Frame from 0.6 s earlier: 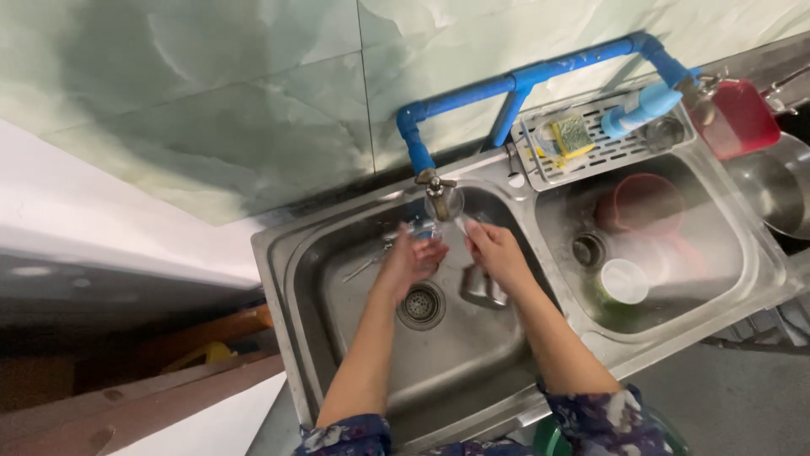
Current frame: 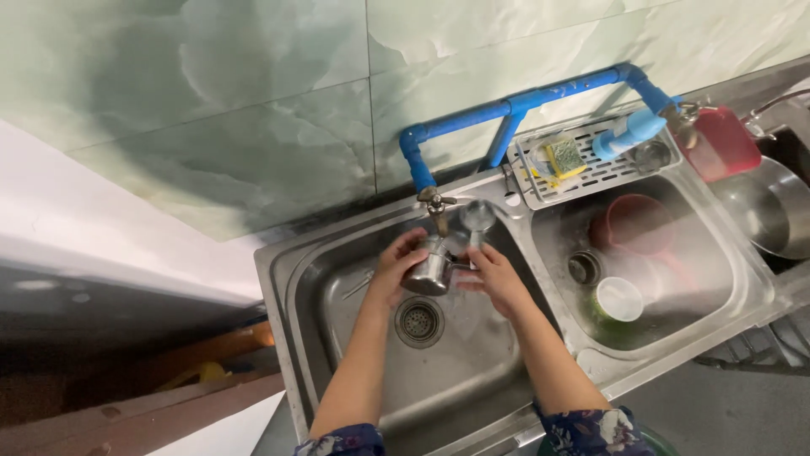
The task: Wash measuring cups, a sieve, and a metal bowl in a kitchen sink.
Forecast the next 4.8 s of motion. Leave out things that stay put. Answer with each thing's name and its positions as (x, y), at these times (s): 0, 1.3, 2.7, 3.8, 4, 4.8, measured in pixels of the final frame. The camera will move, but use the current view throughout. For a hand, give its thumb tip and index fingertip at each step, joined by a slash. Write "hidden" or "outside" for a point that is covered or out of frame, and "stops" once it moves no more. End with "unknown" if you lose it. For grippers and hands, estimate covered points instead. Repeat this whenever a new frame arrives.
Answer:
set of steel measuring cups: (445, 258) (460, 260) (431, 276) (433, 284) (426, 297) (404, 280)
yellow and green sponge: (564, 157) (564, 157) (564, 157) (533, 147) (559, 137) (433, 251)
left hand: (424, 253)/(424, 235) (420, 254)/(416, 248) (430, 260)/(436, 275) (433, 266)/(446, 279) (427, 272)/(436, 280) (420, 267)/(418, 277)
right hand: (472, 249)/(462, 251) (473, 235)/(464, 236) (489, 256)/(488, 265) (536, 155)/(538, 148) (556, 144)/(554, 140) (447, 269)/(433, 260)

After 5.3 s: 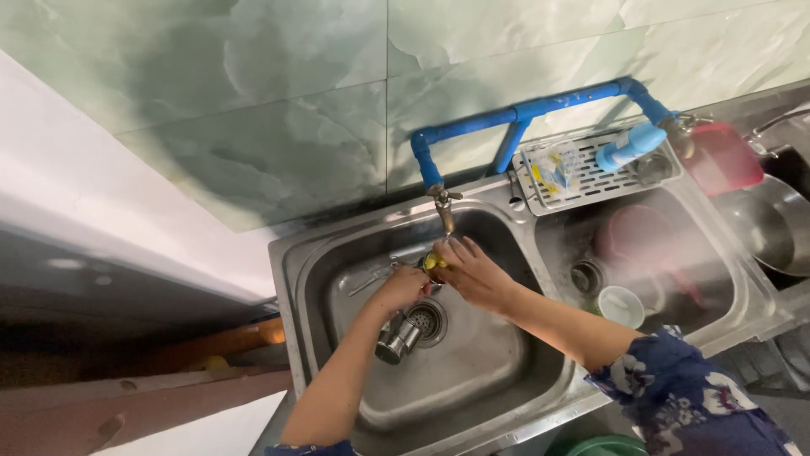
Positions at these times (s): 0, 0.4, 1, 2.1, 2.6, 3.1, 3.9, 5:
set of steel measuring cups: (406, 317) (416, 283) (422, 269) (424, 275) (449, 325) (444, 243) (446, 247) (433, 253)
yellow and green sponge: (434, 261) (444, 246) (430, 237) (470, 232) (431, 245) (453, 256) (467, 231) (448, 286)
left hand: (425, 288)/(425, 293) (427, 266)/(427, 276) (423, 260)/(428, 261) (424, 256)/(429, 270) (444, 250)/(450, 265) (435, 246)/(438, 251) (441, 245)/(450, 235) (420, 232)/(425, 227)
right hand: (451, 276)/(432, 267) (452, 268)/(446, 257) (447, 232)/(442, 244) (482, 236)/(478, 238) (445, 262)/(434, 238) (467, 232)/(449, 238) (452, 251)/(460, 244) (458, 273)/(459, 262)

